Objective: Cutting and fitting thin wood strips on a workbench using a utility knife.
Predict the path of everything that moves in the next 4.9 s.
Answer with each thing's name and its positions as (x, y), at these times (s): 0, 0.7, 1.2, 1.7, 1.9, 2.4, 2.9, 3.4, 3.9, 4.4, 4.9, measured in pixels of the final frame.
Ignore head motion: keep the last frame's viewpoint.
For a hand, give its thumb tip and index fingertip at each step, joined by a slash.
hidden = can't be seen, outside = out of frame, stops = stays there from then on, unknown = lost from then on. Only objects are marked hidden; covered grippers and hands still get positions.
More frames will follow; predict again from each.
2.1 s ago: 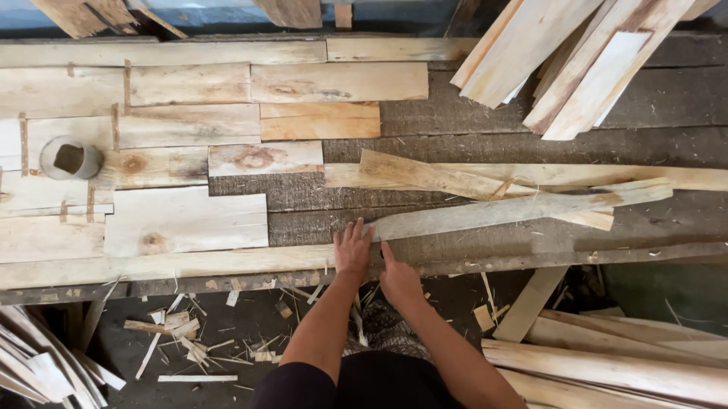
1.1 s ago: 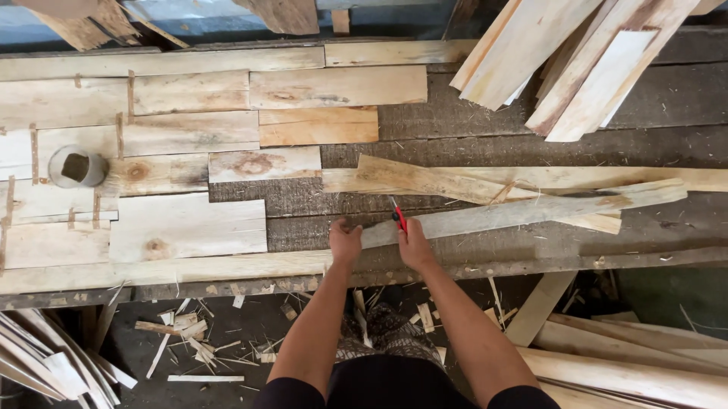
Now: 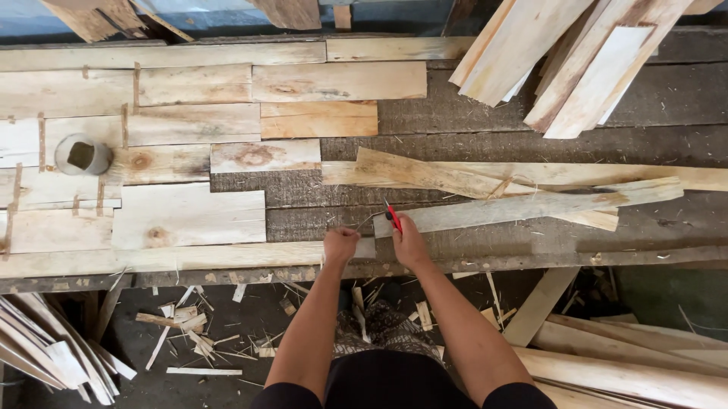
red utility knife: (394, 217) (378, 227) (376, 228) (377, 230) (382, 229) (377, 230) (376, 230) (391, 253) (401, 225) (408, 211) (399, 209)
left hand: (359, 234)/(354, 236) (358, 225)/(357, 226) (359, 222)/(356, 226) (354, 222)/(351, 224) (354, 228)/(347, 211) (367, 227)/(383, 213) (364, 229)/(384, 216) (350, 215)/(364, 207) (342, 221)/(342, 218) (378, 250)/(376, 251) (325, 262)/(324, 254)
right hand: (396, 228)/(395, 216) (382, 241)/(386, 235) (378, 245)/(383, 239) (378, 248)/(386, 239) (378, 249)/(387, 240) (375, 251)/(384, 245) (378, 252)/(388, 237) (392, 266)/(399, 264) (397, 239)/(407, 239) (408, 223)/(414, 209) (396, 225)/(405, 215)

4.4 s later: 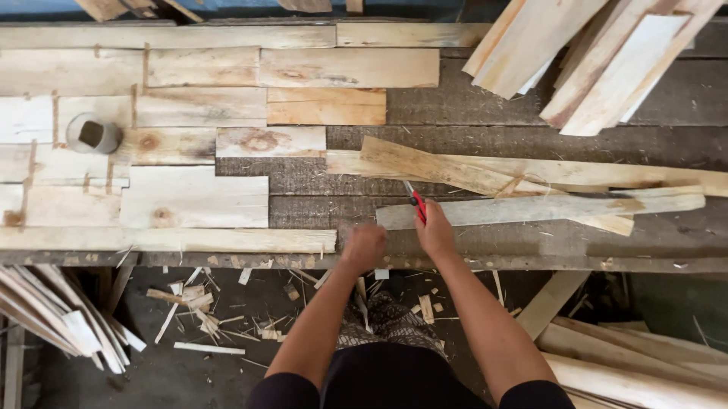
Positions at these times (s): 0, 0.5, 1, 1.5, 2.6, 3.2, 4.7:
red utility knife: (417, 203) (409, 201) (360, 238) (343, 242) hidden hidden hidden
left hand: (385, 241)/(383, 242) (331, 248)/(330, 241) (328, 253)/(330, 231) (323, 249)/(331, 230) (326, 254)/(334, 224) (329, 252)/(334, 224) (328, 247)/(334, 227)
right hand: (417, 216)/(425, 202) (404, 217)/(415, 207) (359, 249)/(366, 246) (341, 265)/(348, 233) (340, 262)/(346, 228) (338, 274)/(346, 239) (339, 260)/(346, 232)

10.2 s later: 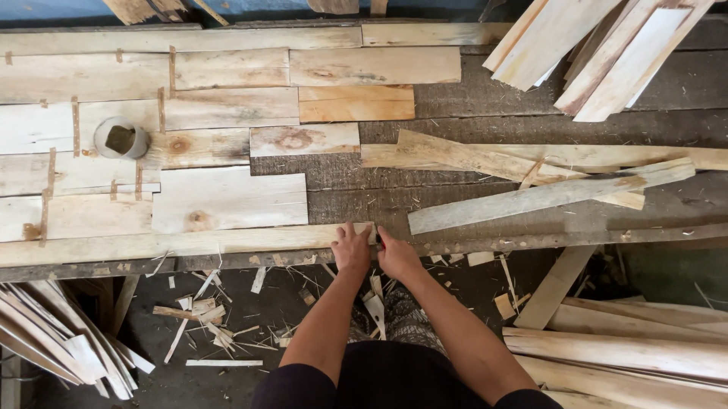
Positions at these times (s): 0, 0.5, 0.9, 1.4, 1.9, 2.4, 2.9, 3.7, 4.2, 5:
red utility knife: (379, 236) (394, 225) (406, 216) (424, 198) (439, 198) stops
right hand: (382, 251)/(381, 225) (388, 261)/(385, 234) (412, 230)/(413, 216) (436, 213)/(442, 197) (415, 203)/(417, 202) (384, 219)/(377, 213) (375, 243)/(378, 236) (380, 234)/(380, 236) (382, 236)/(385, 236) (379, 230)/(378, 225)

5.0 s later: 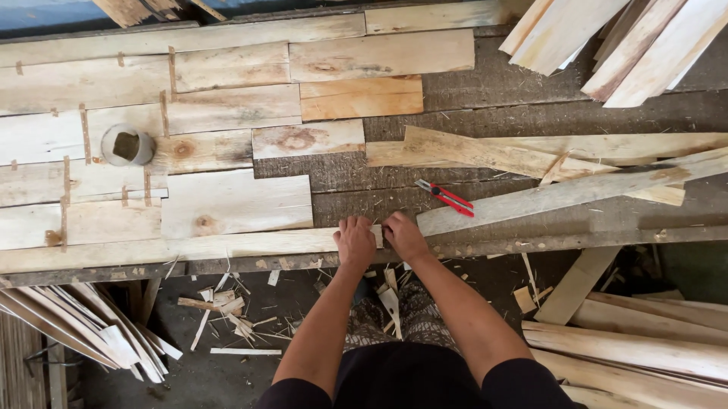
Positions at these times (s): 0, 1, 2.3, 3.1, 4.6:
red utility knife: (448, 198) (448, 198) (448, 198) (444, 198) (482, 193)
long greyish wood strip: (573, 192) (573, 192) (573, 192) (573, 192) (590, 192)
left hand: (369, 232)/(368, 225) (370, 227)/(368, 223) (390, 232)/(385, 239) (378, 203)/(371, 201) (444, 232)/(438, 207)
right hand: (385, 231)/(384, 226) (388, 228)/(387, 225) (397, 222)/(398, 219) (414, 206)/(422, 206) (491, 204)/(495, 195)

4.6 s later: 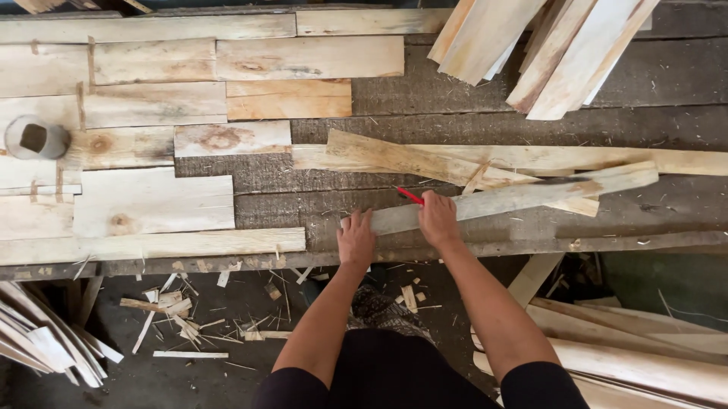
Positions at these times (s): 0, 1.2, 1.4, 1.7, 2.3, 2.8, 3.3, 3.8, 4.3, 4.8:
red utility knife: (413, 197) (388, 208) (380, 208) (378, 210) (376, 217) (385, 222) (391, 220) (411, 208) (494, 199) (494, 206)
long greyish wood strip: (511, 199) (477, 225) (470, 226) (464, 226) (459, 227) (458, 229) (456, 233) (459, 230) (471, 230) (471, 230)
left hand: (374, 235)/(368, 209) (359, 238)/(363, 215) (354, 240)/(357, 215) (349, 240)/(353, 215) (349, 240)/(351, 218) (349, 241)/(349, 219) (359, 244)/(348, 218) (413, 238)/(406, 218) (428, 239)/(422, 221) (426, 238)/(418, 221)
right hand: (420, 207)/(424, 199) (393, 218)/(397, 209) (386, 219)/(390, 209) (382, 219)/(386, 210) (384, 224)/(386, 215) (392, 232)/(396, 221) (396, 228)/(401, 221) (413, 221)/(418, 218) (496, 208)/(505, 207) (496, 213)/(506, 208)

